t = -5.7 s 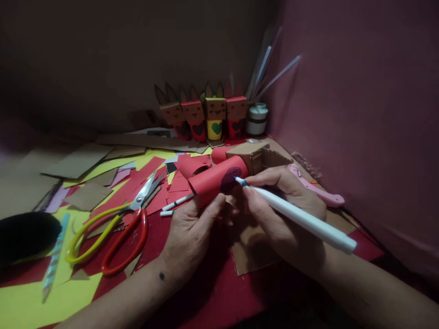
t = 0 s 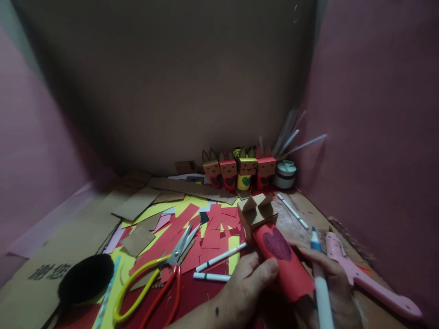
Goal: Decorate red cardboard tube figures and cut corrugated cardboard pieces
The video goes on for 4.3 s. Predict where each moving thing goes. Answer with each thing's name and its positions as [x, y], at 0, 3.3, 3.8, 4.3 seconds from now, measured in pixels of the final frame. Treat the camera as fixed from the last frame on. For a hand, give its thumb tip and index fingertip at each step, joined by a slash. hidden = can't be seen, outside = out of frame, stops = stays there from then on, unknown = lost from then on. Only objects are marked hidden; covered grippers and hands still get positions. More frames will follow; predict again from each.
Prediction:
red tube figure with dark stripes: [213, 173] [214, 167] [202, 180] [208, 190]
left hand: [279, 261]/[296, 257] [214, 166]/[210, 161] [204, 177]/[195, 169] [221, 196]/[203, 178]

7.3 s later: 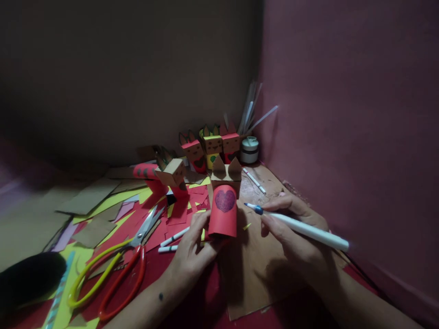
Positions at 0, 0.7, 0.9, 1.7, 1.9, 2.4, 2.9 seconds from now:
white marker with blue tip: [298, 228] [302, 232] [315, 249] [303, 255] [297, 259] [271, 268] [267, 273]
white marker cap: [204, 260] [204, 260] [204, 260] [205, 257] [204, 258] [218, 271] [215, 273]
left hand: [223, 233]/[224, 212] [208, 233]/[205, 213] [193, 235]/[193, 231] [201, 261]/[208, 258] [200, 260]/[207, 264] [220, 271]/[221, 278] [219, 274]/[221, 284]
right hand: [263, 216]/[263, 211] [271, 223]/[270, 219] [278, 232]/[276, 233] [269, 245]/[270, 240] [268, 251]/[270, 250] [249, 264]/[249, 269] [248, 275]/[243, 276]

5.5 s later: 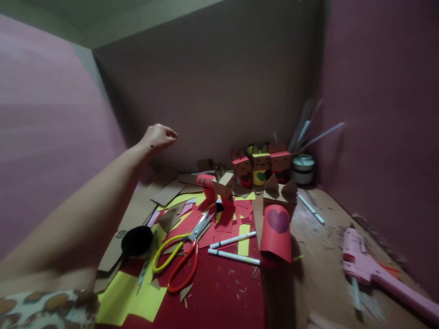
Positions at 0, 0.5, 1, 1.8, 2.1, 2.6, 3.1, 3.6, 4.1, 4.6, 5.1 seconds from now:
black yarn ball: [137, 241] [137, 241] [157, 231] [191, 266] [190, 275] outside [169, 217] [183, 207] [196, 213] stops
left hand: [181, 139]/[177, 139] [149, 232]/[162, 216] [148, 232]/[169, 214] [184, 260]/[196, 250] [182, 261]/[194, 255] outside/[209, 303] [173, 225]/[178, 207] [188, 210]/[186, 196] [240, 309]/[245, 308] [213, 254]/[214, 259] [222, 263]/[225, 269]

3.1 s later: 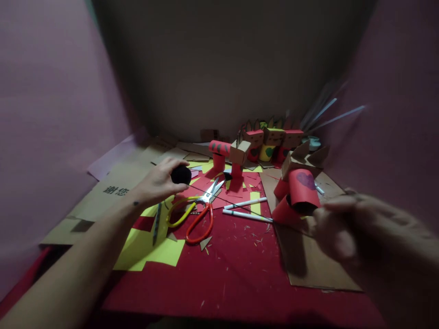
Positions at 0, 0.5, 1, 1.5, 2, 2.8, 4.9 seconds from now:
black yarn ball: [181, 175] [190, 171] [207, 176] stops
left hand: [187, 183]/[189, 168] [196, 173]/[193, 161] [272, 245]/[273, 246] [232, 210]/[230, 215] [237, 219]/[238, 225] [204, 179]/[207, 181] [251, 118]/[261, 119]

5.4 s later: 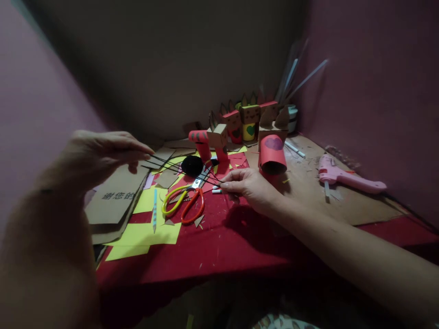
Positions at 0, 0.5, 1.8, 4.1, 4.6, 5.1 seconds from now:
right hand: [218, 186]/[222, 188] [230, 184]/[230, 191] [273, 216]/[269, 223] [242, 205]/[248, 215] [215, 198]/[208, 184] [208, 176]/[207, 183]

